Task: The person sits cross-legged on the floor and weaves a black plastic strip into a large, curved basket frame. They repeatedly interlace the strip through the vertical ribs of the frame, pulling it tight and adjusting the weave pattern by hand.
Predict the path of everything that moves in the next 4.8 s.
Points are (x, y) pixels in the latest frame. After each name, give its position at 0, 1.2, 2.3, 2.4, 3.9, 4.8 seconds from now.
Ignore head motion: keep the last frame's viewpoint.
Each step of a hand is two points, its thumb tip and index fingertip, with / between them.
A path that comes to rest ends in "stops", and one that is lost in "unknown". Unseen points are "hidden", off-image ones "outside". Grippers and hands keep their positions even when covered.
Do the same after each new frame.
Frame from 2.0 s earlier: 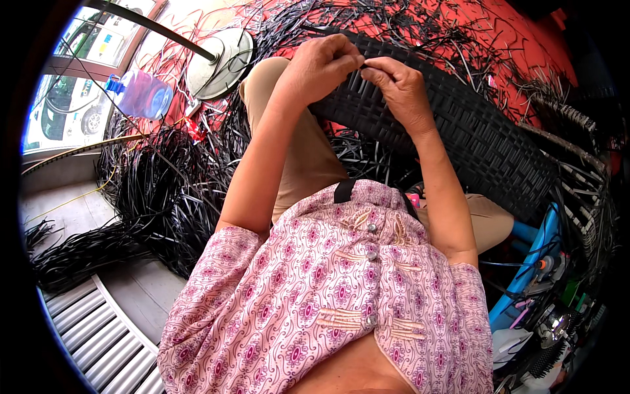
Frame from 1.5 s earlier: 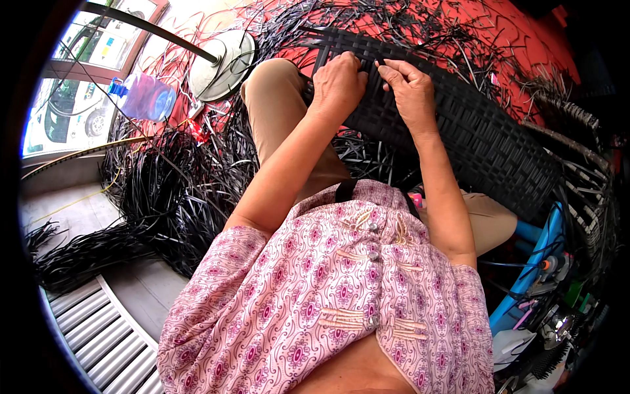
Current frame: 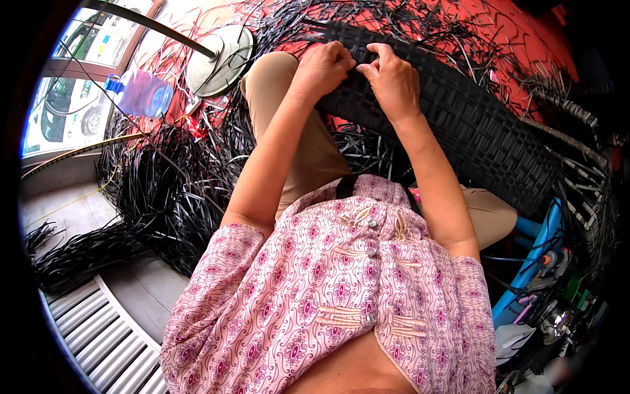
black woven basket panel: (445, 110) (439, 102) (432, 100) (433, 101) (444, 104) (463, 101)
black plastic strip: (355, 67) (342, 61) (338, 58) (339, 58) hidden hidden
left hand: (349, 62)/(342, 60) (334, 61)/(329, 56) (333, 60)/(329, 62) (333, 60)/(328, 62) (315, 46)/(312, 52) (302, 38)/(303, 42)
right hand: (362, 66)/(371, 52) (350, 54)/(352, 53) (348, 56)/(351, 58) (347, 56)/(351, 57) (354, 91)/(372, 66) (424, 112)/(443, 103)

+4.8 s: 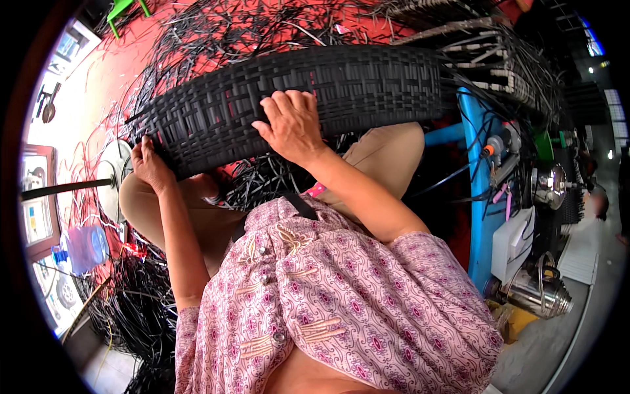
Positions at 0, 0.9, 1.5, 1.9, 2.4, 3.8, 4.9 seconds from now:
right hand: (259, 125)/(267, 105) (288, 109)/(303, 89) (324, 97)/(337, 79) (356, 91)/(367, 83) (446, 74)/(442, 88) (439, 85)/(445, 83) (438, 83)/(433, 80)

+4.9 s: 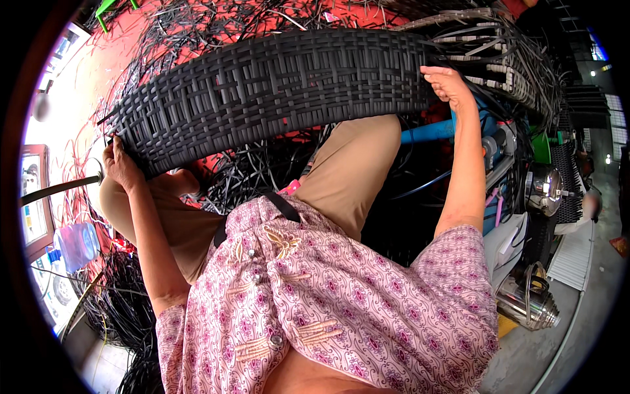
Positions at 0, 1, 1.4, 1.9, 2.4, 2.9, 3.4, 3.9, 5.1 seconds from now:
right hand: (426, 75)/(421, 71) (427, 79)/(428, 85) (432, 79)/(436, 88) (437, 70)/(443, 79) (438, 53)/(440, 67) (424, 68)/(430, 76) (428, 65)/(428, 72) (429, 82)/(435, 84) (399, 77)/(397, 70)

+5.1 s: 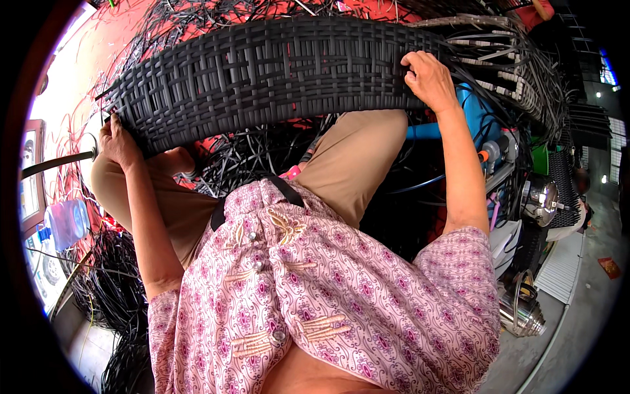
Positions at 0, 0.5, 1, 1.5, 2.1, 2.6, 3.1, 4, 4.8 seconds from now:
black woven basket panel: (268, 72) (267, 72) (266, 72) (264, 73) (264, 73) (270, 72) (264, 73) (237, 75) (240, 73)
right hand: (412, 73)/(411, 66) (413, 63)/(410, 55) (412, 65)/(412, 59) (389, 71)/(384, 60) (381, 78)/(383, 67) (370, 82)/(392, 66) (395, 85)/(416, 74) (270, 87)/(285, 57) (149, 115)/(161, 87)

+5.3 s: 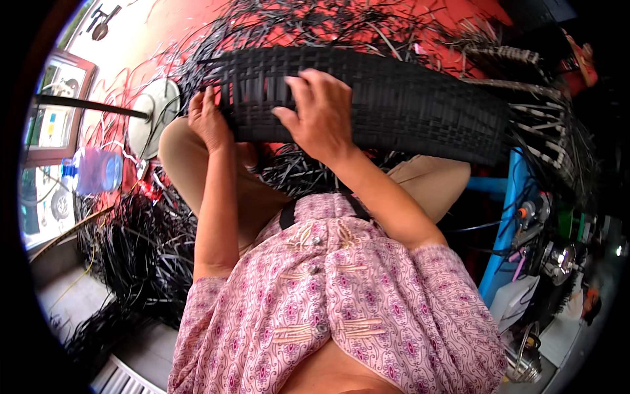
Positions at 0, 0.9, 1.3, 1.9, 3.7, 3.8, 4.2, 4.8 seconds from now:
black woven basket panel: (359, 97) (384, 100) (388, 101) (377, 104) (355, 96) (356, 97) (360, 100) (377, 105)
left hand: (208, 89)/(209, 91) (199, 90)/(203, 93) (197, 91)/(202, 94) (203, 91)/(203, 92) (216, 74)/(216, 86) (216, 73)/(215, 84) (271, 98)/(263, 81) (311, 113)/(305, 85)
right hand: (281, 112)/(297, 83) (451, 124)/(466, 116) (484, 122)/(491, 117) (473, 143)/(484, 137) (391, 138)/(404, 114) (391, 138)/(404, 114) (390, 139)/(402, 116) (394, 120)/(408, 101)

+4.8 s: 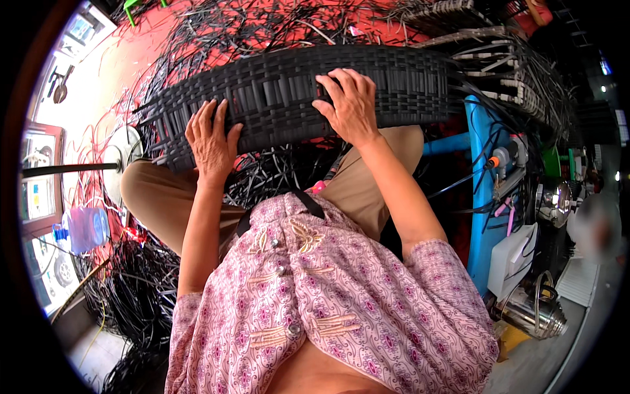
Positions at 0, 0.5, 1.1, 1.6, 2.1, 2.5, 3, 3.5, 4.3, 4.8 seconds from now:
black woven basket panel: (295, 95) (298, 91) (293, 94) (287, 76) (247, 110) (261, 106) (273, 102) (283, 95) (216, 98) (184, 103)
left hand: (238, 123)/(225, 100) (235, 125)/(222, 102) (205, 124)/(197, 112) (147, 92)/(146, 108) (267, 125)/(257, 99) (276, 138)/(266, 107) (274, 136)/(263, 108) (275, 134)/(263, 105) (164, 304)/(166, 302) (224, 316)/(224, 315)
right hand: (317, 103)/(324, 81) (373, 80)/(383, 69) (452, 78)/(454, 78) (433, 74)/(429, 78) (391, 110)/(385, 112) (421, 105)/(407, 119) (412, 109)/(393, 124) (422, 120)/(409, 130) (329, 109)/(335, 96) (263, 121)/(265, 109)

